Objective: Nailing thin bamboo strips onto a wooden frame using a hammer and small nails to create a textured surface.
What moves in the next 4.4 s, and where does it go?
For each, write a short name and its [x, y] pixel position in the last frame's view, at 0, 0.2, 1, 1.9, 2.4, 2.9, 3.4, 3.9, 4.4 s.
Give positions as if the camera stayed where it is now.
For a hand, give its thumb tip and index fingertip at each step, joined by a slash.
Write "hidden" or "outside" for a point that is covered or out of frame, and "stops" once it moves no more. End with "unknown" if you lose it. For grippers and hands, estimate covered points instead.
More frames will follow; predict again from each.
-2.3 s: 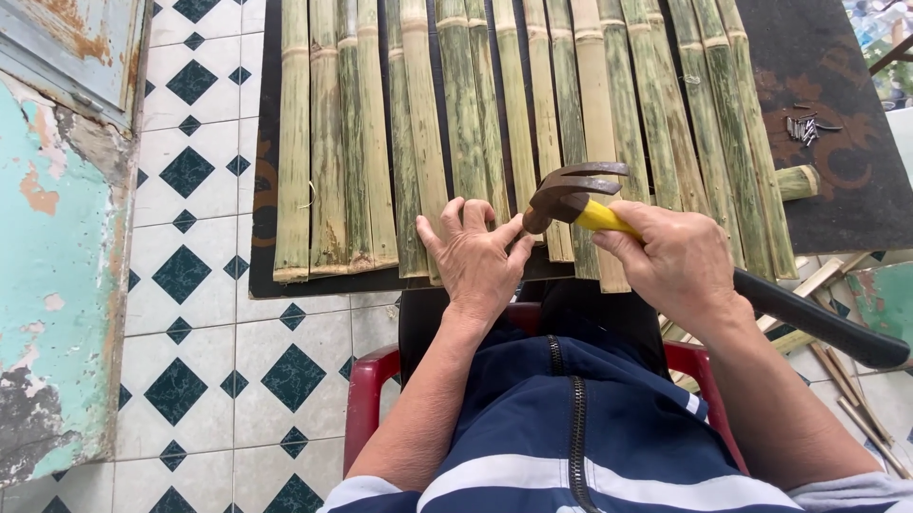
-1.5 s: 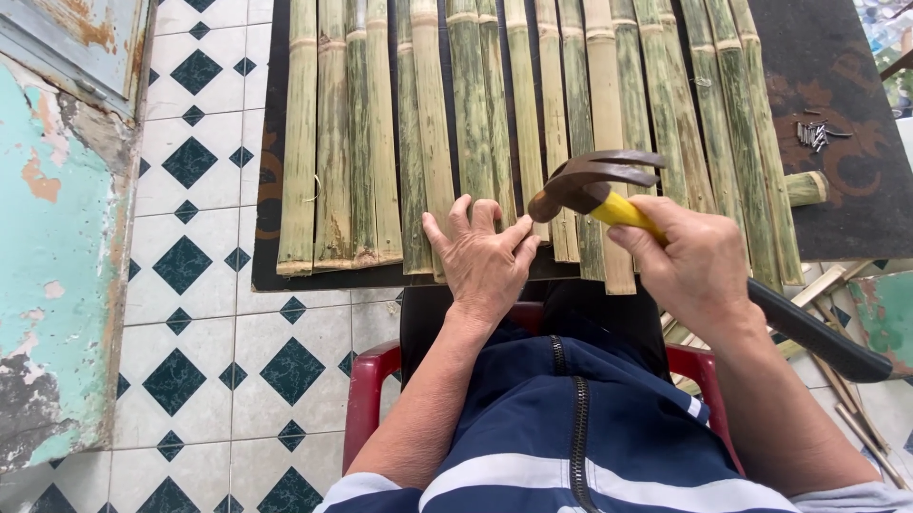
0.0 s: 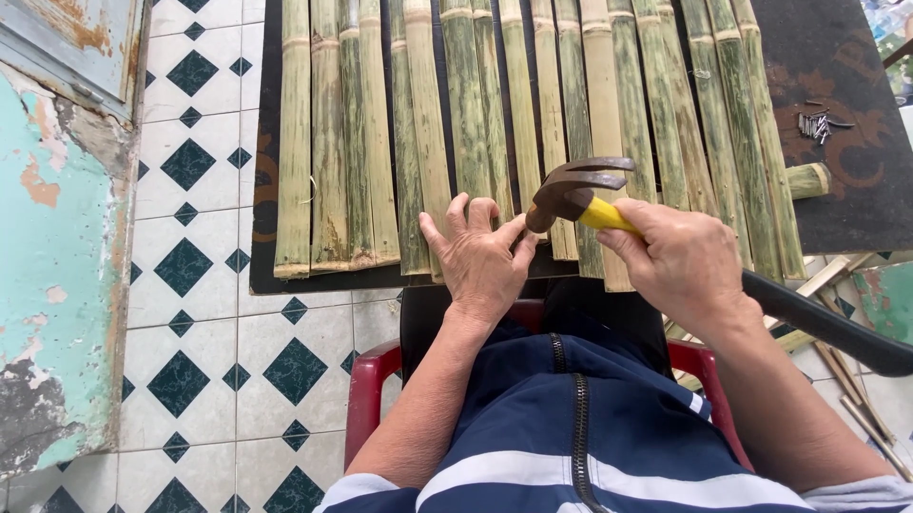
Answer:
claw hammer with yellow and black handle: [633, 228] [634, 227] [641, 220] [634, 224] [648, 215] [638, 221] [651, 218] [533, 173] [413, 252]
left hand: [536, 233]/[528, 224] [536, 233]/[528, 226] [536, 237]/[528, 225] [536, 234]/[529, 226] [534, 235]/[527, 225] [533, 237]/[527, 227] [547, 235]/[538, 223] [507, 109]/[537, 131] [467, 216]/[470, 244]
right hand: [602, 231]/[607, 205] [599, 230]/[605, 205] [606, 223]/[610, 197] [601, 227]/[611, 211] [610, 217]/[621, 196] [604, 224]/[612, 204] [611, 216]/[616, 194] [570, 191]/[550, 145] [538, 204]/[524, 196]

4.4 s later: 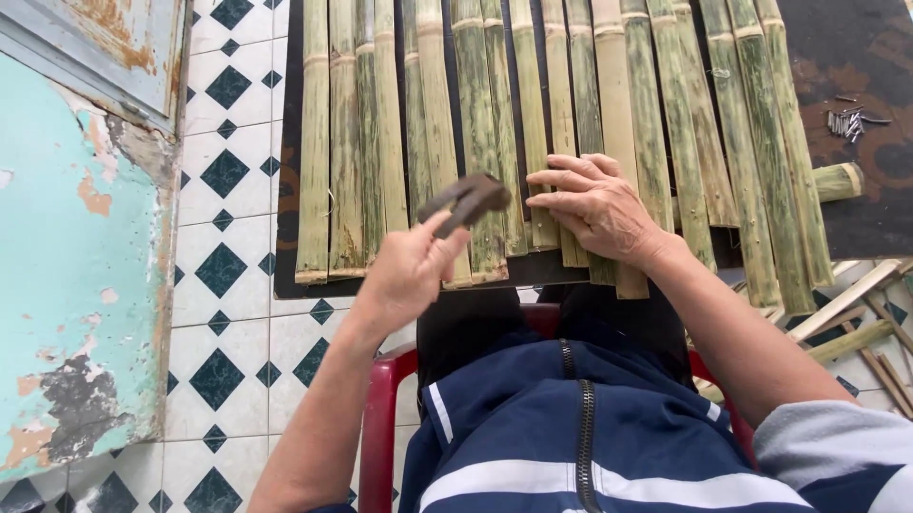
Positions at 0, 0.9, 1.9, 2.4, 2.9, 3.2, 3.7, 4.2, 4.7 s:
claw hammer with yellow and black handle: [417, 259] [447, 243] [456, 252] [438, 233] [426, 233] [429, 232] [426, 228] [419, 290] [428, 290]
left hand: [467, 224]/[473, 251] [500, 218]/[479, 230] [509, 227]/[491, 243] [493, 209]/[472, 221] [458, 199]/[454, 225] [459, 193]/[458, 222] [474, 222]/[455, 213] [463, 277]/[453, 224] [449, 268]/[455, 245]
right hand: [546, 209]/[531, 202] [543, 208]/[537, 207] [543, 206]/[539, 205] [543, 205]/[535, 204] [523, 274]/[522, 260] [547, 264]/[551, 230] [547, 258]/[549, 243] [555, 244]/[555, 250] [533, 291]/[520, 257]

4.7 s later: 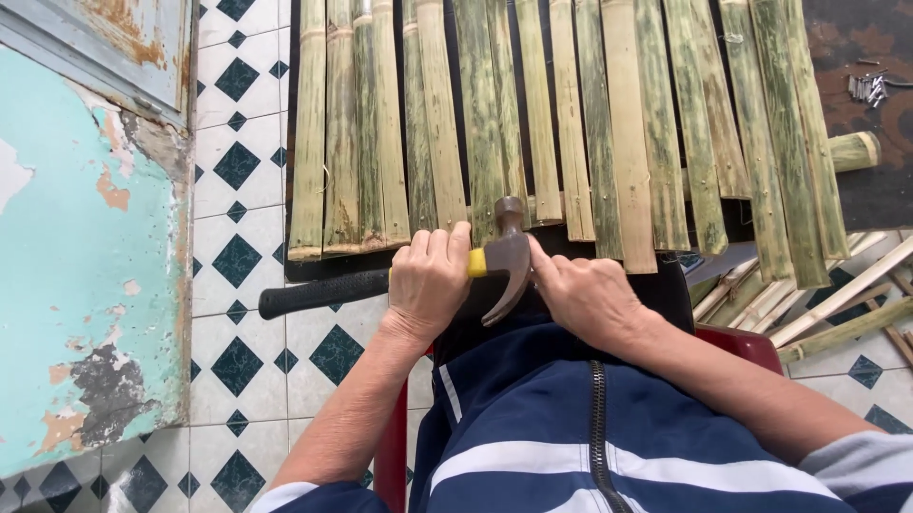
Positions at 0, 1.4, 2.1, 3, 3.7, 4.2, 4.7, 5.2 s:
claw hammer with yellow and black handle: [435, 271] [441, 268] [492, 194] [644, 107] [644, 160] [666, 173] stops
small metal nail: hidden [554, 191] [575, 143] [601, 83] [558, 161] [538, 199] hidden hidden
left hand: [456, 248]/[461, 224] [463, 248]/[464, 234] [521, 144]/[500, 112] [605, 94]/[596, 89] [537, 178]/[551, 162] [535, 198]/[539, 197] stops
right hand: [540, 269]/[526, 235] [552, 183]/[552, 187] [580, 119]/[581, 137] [610, 62]/[606, 77] [606, 153]/[604, 91] [646, 169]/[660, 110] stops

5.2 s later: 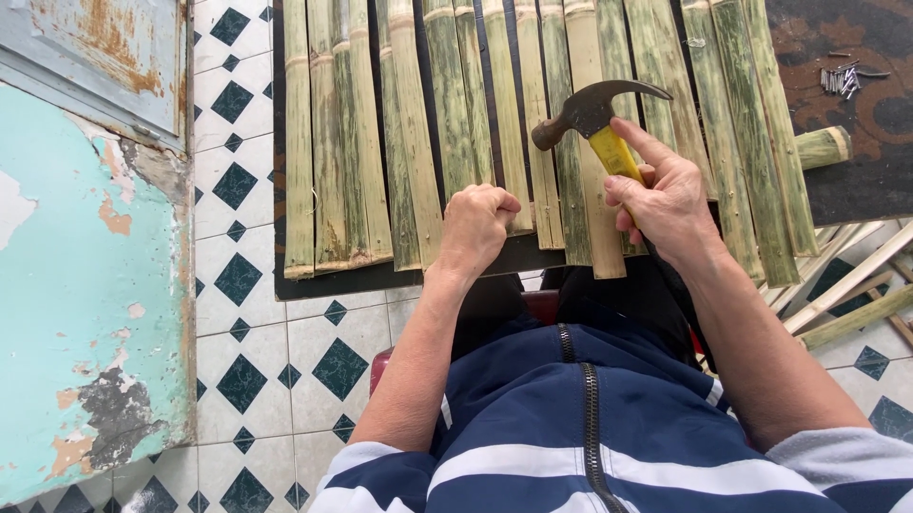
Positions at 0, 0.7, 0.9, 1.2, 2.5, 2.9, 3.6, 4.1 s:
left hand: [514, 213]/[517, 213] [513, 212]/[516, 183] [517, 213]/[518, 199] [520, 209]/[520, 200] [513, 204]/[516, 204] [509, 214]/[494, 159] [522, 211]/[521, 200] [516, 206]/[508, 208]

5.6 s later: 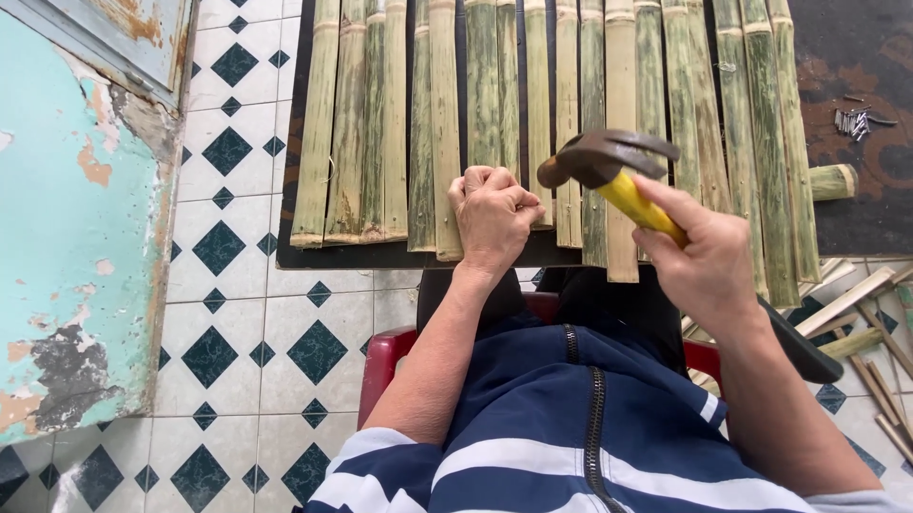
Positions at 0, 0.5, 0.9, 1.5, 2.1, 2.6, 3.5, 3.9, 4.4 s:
claw hammer with yellow and black handle: [665, 231] [656, 232] [650, 231] [639, 235] [642, 236] [637, 236] [645, 232] [639, 233] [639, 236]
right hand: [642, 232]/[644, 177] [632, 234]/[632, 181] [633, 236]/[633, 184] [625, 242]/[608, 195] [623, 245]/[609, 196] [619, 244]/[602, 194] [625, 234]/[616, 189] [621, 242]/[606, 197] [619, 245]/[600, 197]

